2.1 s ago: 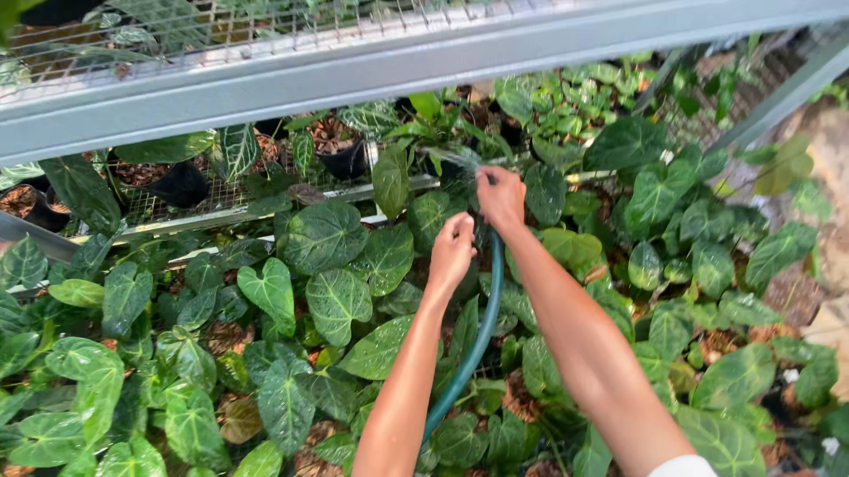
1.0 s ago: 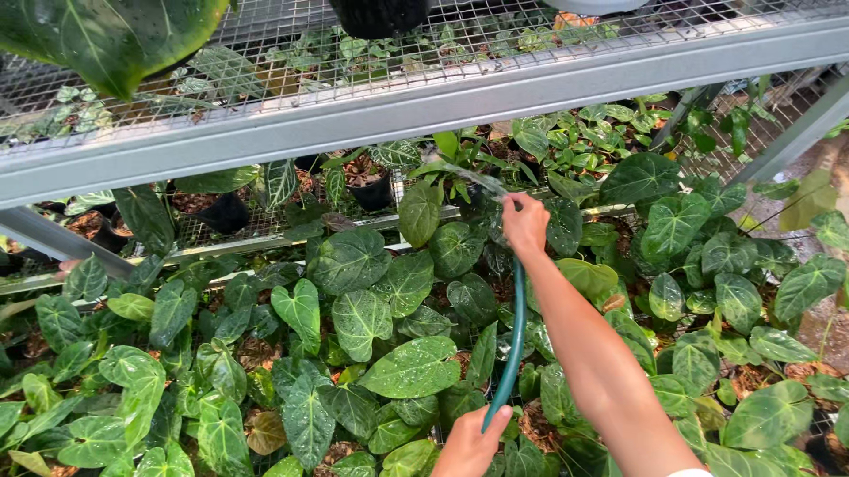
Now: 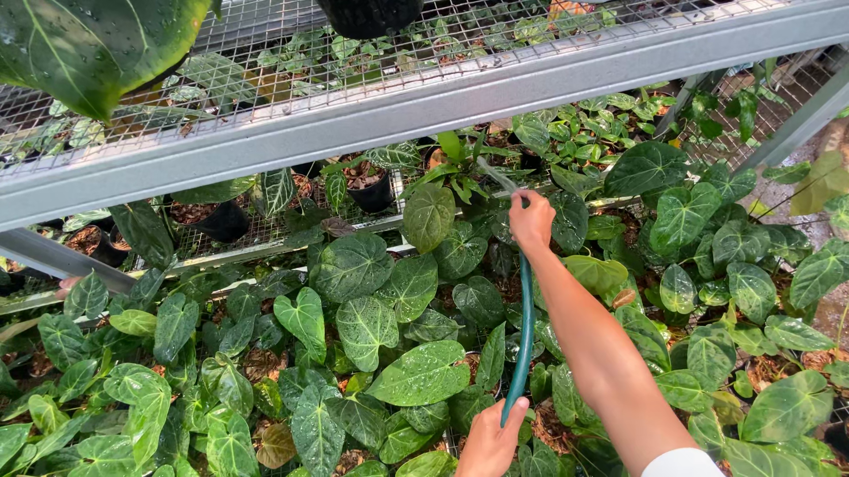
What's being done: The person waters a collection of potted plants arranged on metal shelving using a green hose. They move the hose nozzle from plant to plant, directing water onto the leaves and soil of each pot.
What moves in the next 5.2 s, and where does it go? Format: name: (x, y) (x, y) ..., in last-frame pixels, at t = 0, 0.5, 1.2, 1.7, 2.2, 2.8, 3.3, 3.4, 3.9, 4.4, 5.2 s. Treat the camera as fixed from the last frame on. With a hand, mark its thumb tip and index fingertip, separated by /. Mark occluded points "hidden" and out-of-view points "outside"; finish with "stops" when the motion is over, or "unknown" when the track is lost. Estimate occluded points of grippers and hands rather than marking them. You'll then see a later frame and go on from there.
green garden hose: (527, 329) (531, 340) (590, 356) (597, 354) (593, 355) (591, 362) (584, 362) (583, 364) stops
left hand: (522, 399)/(517, 425) (528, 407)/(521, 436) (569, 422)/(552, 447) (575, 424)/(560, 451) (572, 422)/(556, 452) (568, 426)/(551, 458) (560, 427)/(546, 454) (560, 428)/(546, 455) (553, 430)/(538, 460) stops
right hand: (515, 193)/(514, 194) (511, 203)/(511, 204) (620, 227)/(623, 227) (633, 230)/(636, 230) (633, 231)/(635, 230) (632, 243)/(634, 243) (631, 243)/(632, 243) (630, 243)/(632, 243) (629, 248)/(630, 248) (614, 243)/(616, 242) (620, 244)/(621, 242)

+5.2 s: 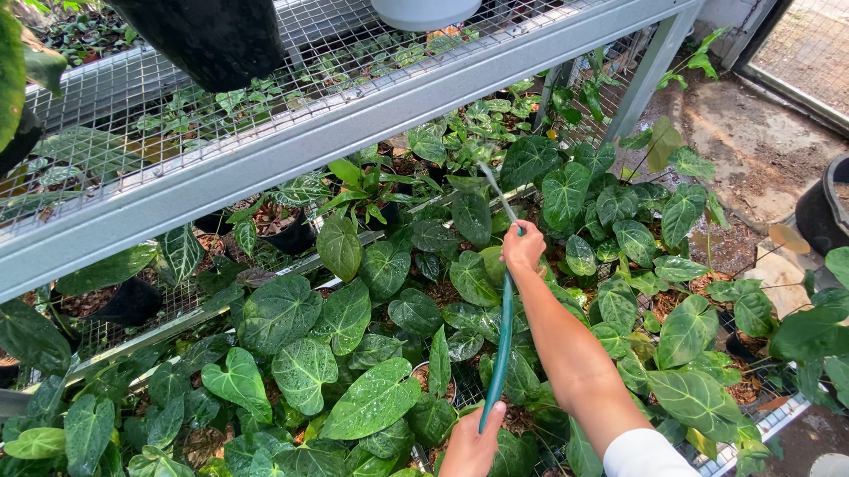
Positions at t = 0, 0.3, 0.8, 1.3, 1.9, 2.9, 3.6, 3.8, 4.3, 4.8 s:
green garden hose: (505, 339) (507, 338) (513, 337) (513, 336) (525, 335) (536, 434) (514, 426) (495, 410) (429, 395) (416, 408)
left hand: (499, 403)/(494, 436) (500, 403)/(495, 435) (506, 403)/(501, 434) (507, 403)/(501, 435) (520, 408)/(511, 437) outside outside outside outside (346, 387)/(344, 391)
right hand: (514, 222)/(516, 221) (515, 220)/(517, 218) (522, 216)/(524, 215) (520, 214)/(521, 213) (528, 211)/(529, 209) (438, 288)/(431, 289) (399, 322)/(394, 320) (377, 304)/(374, 303) (335, 300)/(335, 305) (338, 310)/(338, 314)

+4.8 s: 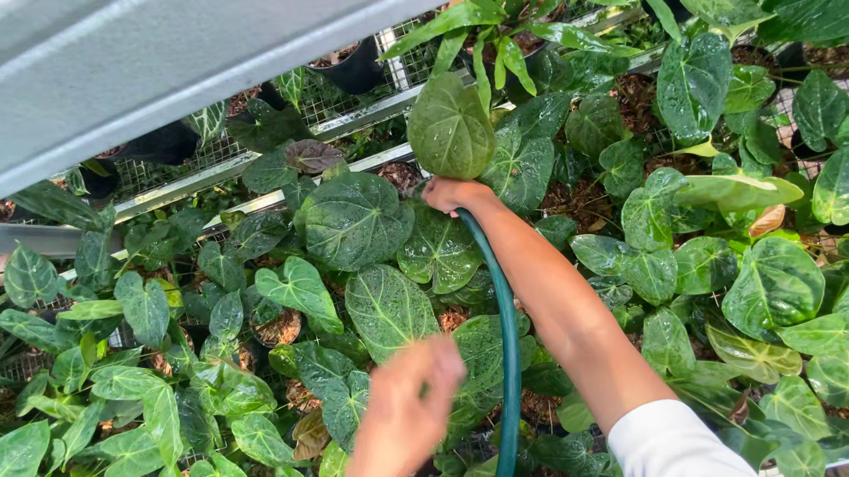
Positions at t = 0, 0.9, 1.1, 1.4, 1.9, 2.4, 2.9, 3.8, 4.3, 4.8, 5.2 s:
green garden hose: (511, 342) (500, 316) (499, 310) (499, 311) (499, 297) (494, 287) (493, 303) (494, 300) (491, 306) (488, 311) (482, 314)
left hand: (450, 365)/(445, 361) (411, 253)/(366, 203) (411, 247)/(363, 204) (410, 245)/(364, 206) (415, 246)/(367, 205) (417, 247)/(368, 207) (423, 259)/(375, 224) (427, 261)/(377, 227) (426, 265)/(376, 229) stops
right hand: (420, 198)/(419, 200) (411, 175)/(409, 172) (410, 171)/(410, 170) (403, 182)/(400, 181) (407, 174)/(413, 165) (408, 177)/(412, 166) (407, 178)/(409, 168) (411, 165)/(413, 156) (410, 175)/(411, 158) (410, 189)/(409, 177) (389, 181)/(383, 183)

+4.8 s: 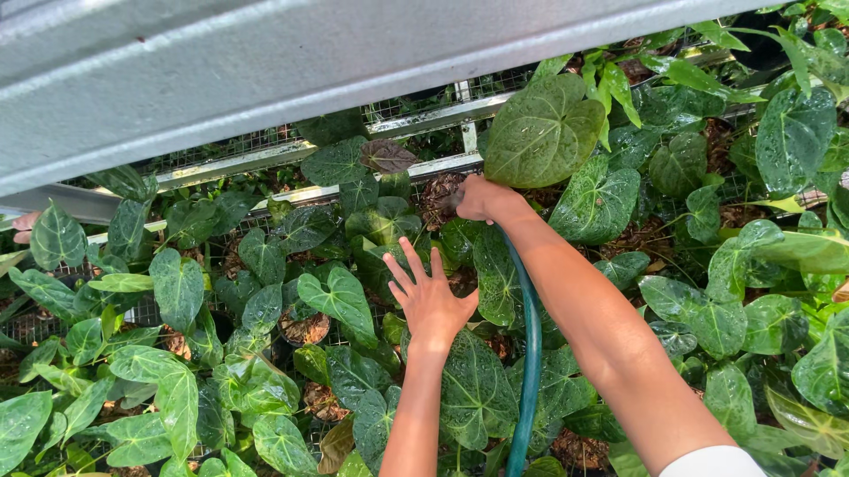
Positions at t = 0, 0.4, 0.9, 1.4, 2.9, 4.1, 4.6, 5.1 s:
green garden hose: (533, 347) (528, 349) (509, 353) (488, 348) (482, 342) (512, 302) (489, 275) (499, 280)
left hand: (478, 294)/(430, 248) (475, 295)/(428, 250) (449, 270)/(399, 231) (439, 280)/(391, 238) (440, 283)/(392, 243) (449, 235)/(387, 202) (471, 258)/(415, 226) (469, 252)/(411, 217)
right hand: (467, 209)/(464, 195) (448, 197)/(438, 199) (426, 203)/(417, 199) (420, 212)/(410, 203) (416, 207)/(408, 207) (419, 196)/(411, 196) (406, 191)/(401, 191) (411, 191)/(405, 189)

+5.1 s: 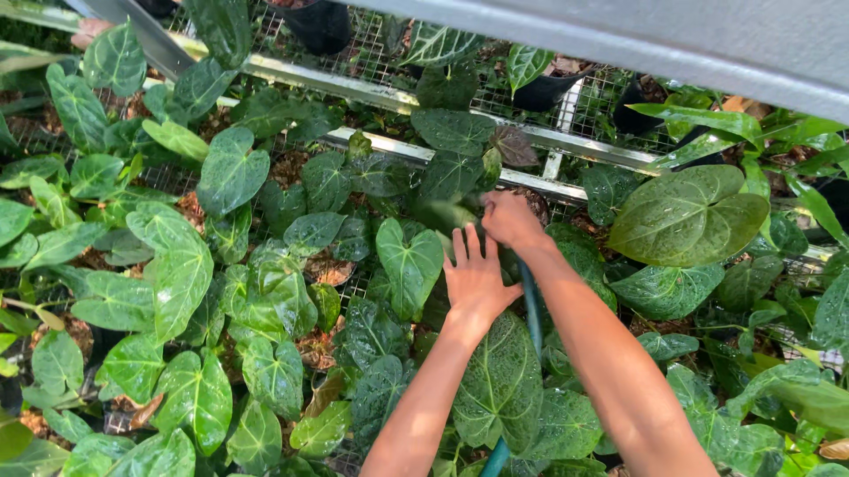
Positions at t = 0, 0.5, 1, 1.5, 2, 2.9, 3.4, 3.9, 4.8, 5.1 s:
green garden hose: (535, 325) (570, 398) outside (502, 453) (508, 469) (508, 469) (509, 465) (511, 458) (510, 464) (503, 463)
left hand: (523, 288)/(485, 231) (548, 313)/(480, 269) outside/(493, 473) outside (413, 294)/(421, 261) (395, 301)/(406, 262) (398, 301)/(408, 260) stops
right hand: (493, 206)/(484, 200) (498, 203)/(491, 196) (461, 285)/(447, 274) (433, 295)/(427, 285) (460, 280)/(452, 269) (449, 275)/(442, 266) (446, 274)/(440, 263) (455, 276)/(452, 265) (445, 279)/(438, 269) (439, 273)/(432, 259)

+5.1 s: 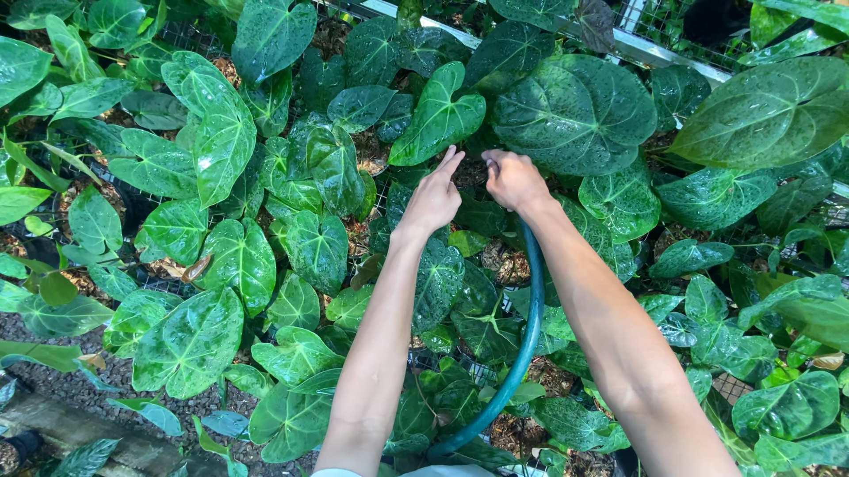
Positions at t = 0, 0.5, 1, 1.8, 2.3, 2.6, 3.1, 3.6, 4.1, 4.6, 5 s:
green garden hose: (531, 338) (533, 337) (532, 344) (617, 337) (602, 374) (588, 378) (585, 378) (602, 373) (607, 383) (585, 382) (563, 400)
left hand: (447, 187)/(462, 149) (449, 189)/(464, 152) (475, 214)/(477, 185) (607, 408)/(592, 388) (592, 303)/(587, 290) (596, 289)/(561, 252) (596, 309)/(566, 269) (606, 306)/(577, 268) (609, 307)/(580, 269) (597, 305)/(570, 268) (587, 311)/(560, 274)
right hand: (488, 161)/(480, 148) (488, 170)/(479, 161) (497, 172)/(488, 161) (580, 193)/(569, 187) (602, 215)/(591, 202) (596, 216)/(586, 206) (586, 210)/(579, 197) (592, 212)/(584, 203) (593, 219)/(586, 208) (587, 219)/(579, 205) (575, 232)/(570, 215)

